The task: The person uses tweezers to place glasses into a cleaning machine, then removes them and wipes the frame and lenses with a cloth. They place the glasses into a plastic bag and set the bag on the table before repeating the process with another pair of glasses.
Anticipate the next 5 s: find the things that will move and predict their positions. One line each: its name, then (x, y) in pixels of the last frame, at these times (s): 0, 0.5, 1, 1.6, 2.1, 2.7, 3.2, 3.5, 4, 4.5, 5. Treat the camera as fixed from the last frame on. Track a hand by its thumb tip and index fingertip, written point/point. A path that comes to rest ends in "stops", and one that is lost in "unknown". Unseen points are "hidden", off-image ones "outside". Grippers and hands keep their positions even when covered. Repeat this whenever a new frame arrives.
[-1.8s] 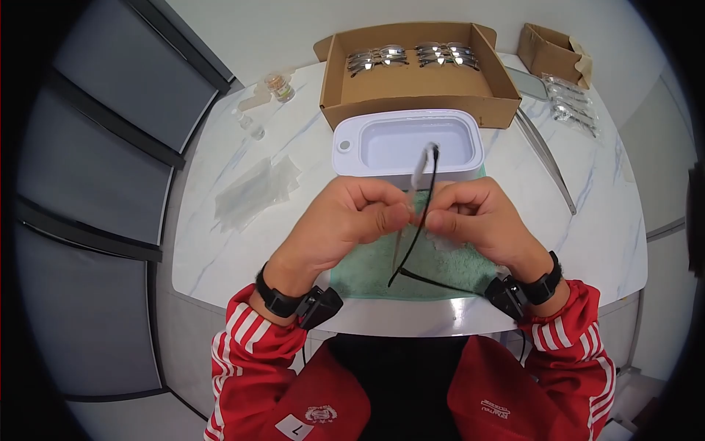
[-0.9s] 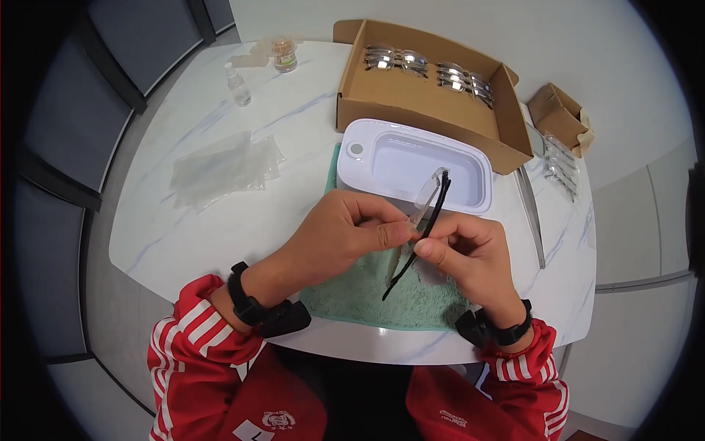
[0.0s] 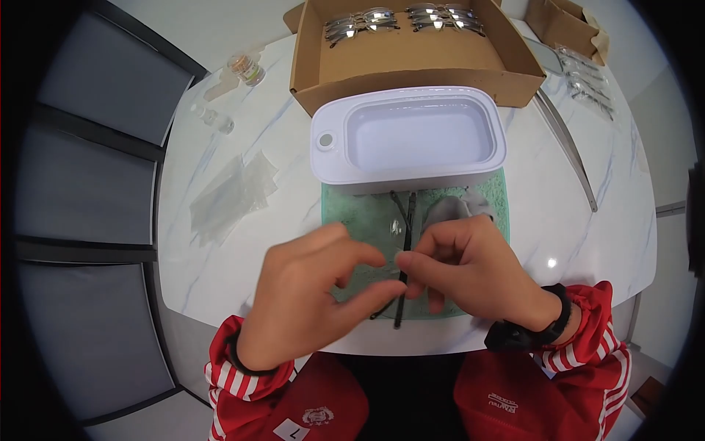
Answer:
glasses with black temples: (402, 251) (403, 246) (379, 246) (381, 239) (367, 241) (372, 245) (386, 258) (389, 262) (377, 260) (383, 258) (393, 258)
small grey wiping cloth: (454, 207) (454, 207) (454, 207) (454, 207) (454, 207) (454, 207) (470, 209) (415, 232) (436, 232) (455, 206) (446, 213)
left hand: (383, 286)/(377, 262) (389, 281)/(384, 271) (362, 253)/(366, 253) (356, 243)/(363, 238) (347, 244)/(350, 237) (356, 247)/(351, 236) (373, 261)/(375, 254) (376, 260)/(377, 255) (368, 247)/(370, 243) (370, 234)/(372, 236) (384, 272)/(386, 262)
right hand: (406, 261)/(418, 281) (404, 256)/(404, 272) (430, 262)/(445, 276) (461, 227)/(468, 216) (453, 241)/(464, 232) (485, 223)/(486, 214) (493, 215)/(493, 206) (419, 250)/(405, 238) (449, 233)/(442, 220) (469, 196)/(468, 190) (459, 204)/(454, 194)

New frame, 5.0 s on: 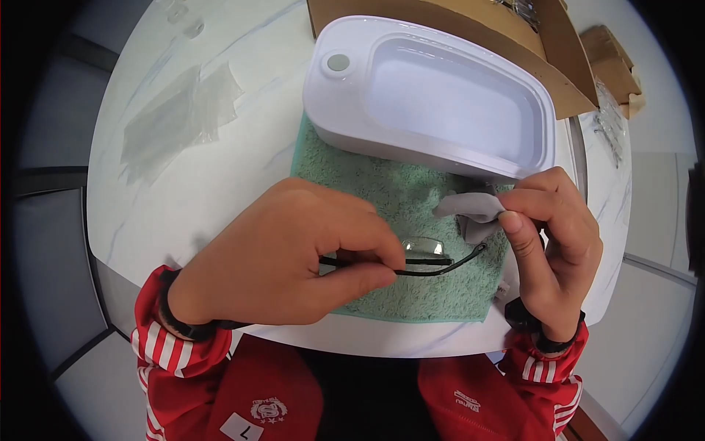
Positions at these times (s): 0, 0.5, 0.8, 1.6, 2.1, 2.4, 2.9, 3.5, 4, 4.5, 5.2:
glasses with black temples: (401, 265) (370, 260) (380, 279) (394, 284) (404, 296) (401, 295) (416, 254) (416, 243) (417, 248) (414, 242) (415, 258)
small grey wiping cloth: (471, 214) (446, 226) (445, 227) (463, 231) (473, 235) (494, 224) (462, 224) (480, 227) (480, 222) (497, 213) (488, 227)
left hand: (383, 280)/(390, 268) (383, 270)/(393, 263) (380, 263)/(387, 254) (391, 238)/(387, 250) (398, 254)/(397, 252) (394, 253)/(392, 252) (397, 272)/(400, 263) (399, 271)/(397, 256) (400, 275)/(398, 258) (396, 269)/(390, 251) (410, 276)/(387, 252)
right hand: (505, 215)/(505, 201) (447, 279)/(439, 262) (468, 259)/(468, 242) (488, 247)/(497, 241) (510, 236)/(508, 235) (533, 222)/(529, 222) (462, 265)/(466, 247) (514, 220)/(515, 207) (518, 224)/(517, 211) (537, 217)/(535, 205) (493, 258)/(501, 241)

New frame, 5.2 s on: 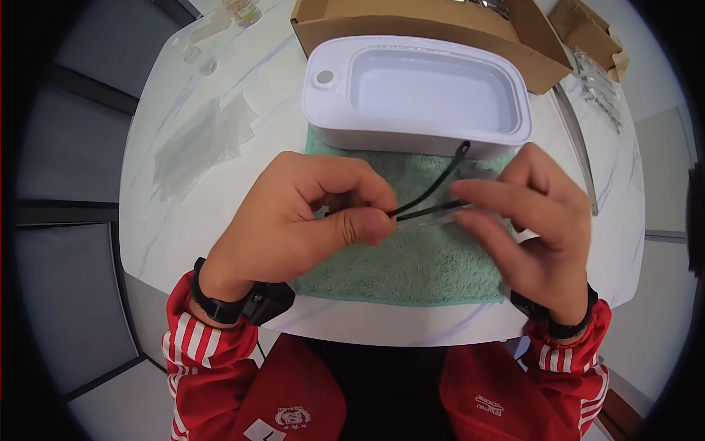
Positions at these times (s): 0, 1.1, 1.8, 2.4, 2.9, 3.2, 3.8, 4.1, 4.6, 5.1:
glasses with black temples: (400, 214) (422, 199) (401, 248) (394, 235) (398, 229) (361, 212) (411, 221) (410, 208) (399, 193) (400, 197)
small grey wiping cloth: (468, 187) (468, 187) (468, 187) (468, 187) (468, 187) (479, 204) (468, 208) (437, 202) (466, 196) (473, 193)
left hand: (394, 226)/(378, 215) (260, 105)/(278, 107) (408, 232)/(432, 206) (392, 228)/(426, 204) (374, 268)/(361, 280) (333, 260)/(324, 265) (388, 217)/(391, 217) (391, 211)/(391, 214) (369, 197)/(375, 206) (378, 202)/(383, 208)
right hand: (480, 214)/(479, 192) (522, 161)/(513, 172) (445, 267)/(443, 244) (475, 258)/(457, 263) (393, 343)/(401, 332) (509, 257)/(516, 252) (494, 221)/(488, 209) (449, 217)/(444, 204) (509, 198)/(507, 186) (501, 202)/(494, 187)

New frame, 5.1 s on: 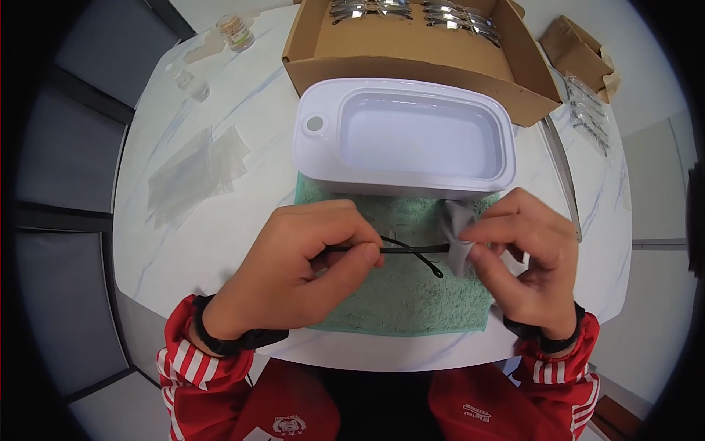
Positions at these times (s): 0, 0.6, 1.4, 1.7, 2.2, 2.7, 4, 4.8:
glasses with black temples: (386, 249) (367, 279) (392, 267) (372, 247) (354, 224) (366, 242) (376, 319) (380, 290)
small grey wiping cloth: (457, 235) (415, 246) (436, 262) (477, 248) (474, 245) (445, 259) (438, 237) (441, 243)
left hand: (365, 254)/(370, 259) (382, 277)/(380, 281) (371, 272)/(370, 271) (347, 251)/(343, 251) (322, 220)/(328, 230) (339, 243)/(340, 249) (359, 239)/(366, 232) (359, 238)/(345, 229)
right hand: (483, 249)/(476, 238) (423, 285)/(429, 270) (447, 282)/(467, 263) (512, 238)/(530, 212) (511, 253)/(509, 242) (471, 263)/(476, 257) (426, 290)/(424, 284) (452, 268)/(454, 260)

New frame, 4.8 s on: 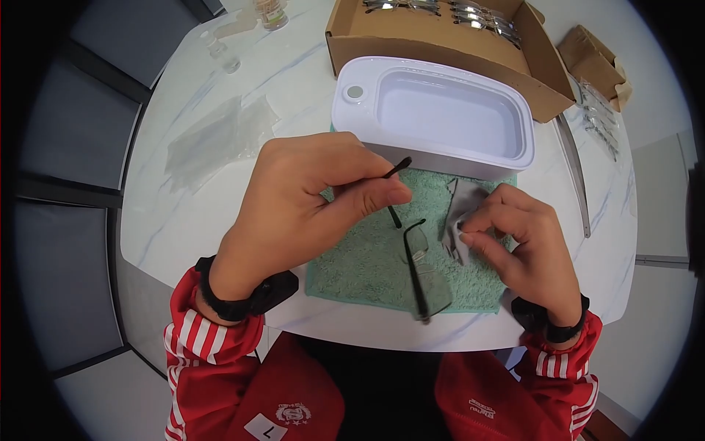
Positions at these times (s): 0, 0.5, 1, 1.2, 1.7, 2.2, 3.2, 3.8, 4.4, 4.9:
glasses with black temples: (412, 248) (404, 265) (376, 278) (381, 280) (351, 280) (371, 289) (437, 254) (400, 226) (416, 221) (393, 246)
small grey wiping cloth: (463, 218) (422, 214) (446, 204) (455, 201) (475, 193) (470, 202) (470, 202) (470, 202) (470, 202) (456, 216)
left hand: (396, 195)/(381, 188) (398, 203)/(390, 191) (381, 197)/(367, 195) (385, 203)/(365, 202) (383, 212)/(381, 197) (415, 225)/(420, 202) (395, 238)/(409, 222) (336, 120)/(328, 108) (373, 164)/(371, 145) (377, 174)/(385, 165)
right hand: (474, 241)/(476, 232) (436, 210)/(437, 205) (392, 219)/(403, 203) (391, 215)/(405, 200) (477, 204)/(501, 186) (448, 264)/(451, 250) (491, 239)/(499, 249) (448, 285)/(463, 285) (439, 291)/(458, 283) (496, 231)/(501, 224)

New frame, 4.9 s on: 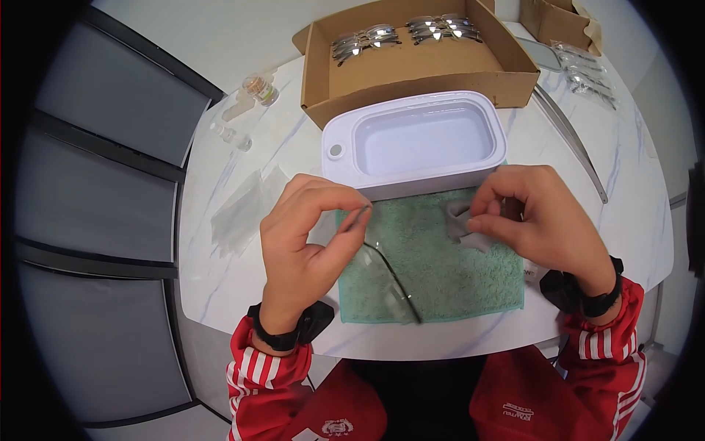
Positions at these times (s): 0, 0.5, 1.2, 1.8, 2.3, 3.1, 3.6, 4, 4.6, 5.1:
glasses with black temples: (380, 262) (388, 264) (392, 271) (379, 258) (385, 253) (415, 254) (407, 253) (390, 231) (398, 238) (430, 268)
small grey wiping cloth: (467, 224) (478, 224) (457, 213) (460, 228) (464, 221) (441, 236) (438, 229) (459, 226) stops
left hand: (356, 211)/(356, 203) (369, 233)/(369, 225) (388, 251)/(396, 226) (379, 232)/(370, 211) (384, 246)/(371, 216) (402, 260)/(409, 228) (408, 260)/(414, 226) (374, 246)/(366, 217) (384, 257)/(377, 227) (408, 273)/(451, 264)
right hand: (481, 228)/(486, 220) (511, 225)/(510, 211) (460, 218)/(461, 210) (469, 227)/(476, 223) (483, 214)/(491, 210) (450, 254)/(459, 250) (447, 246)/(459, 245) (481, 244)/(495, 239) (472, 245)/(470, 239) (474, 243)/(467, 244)

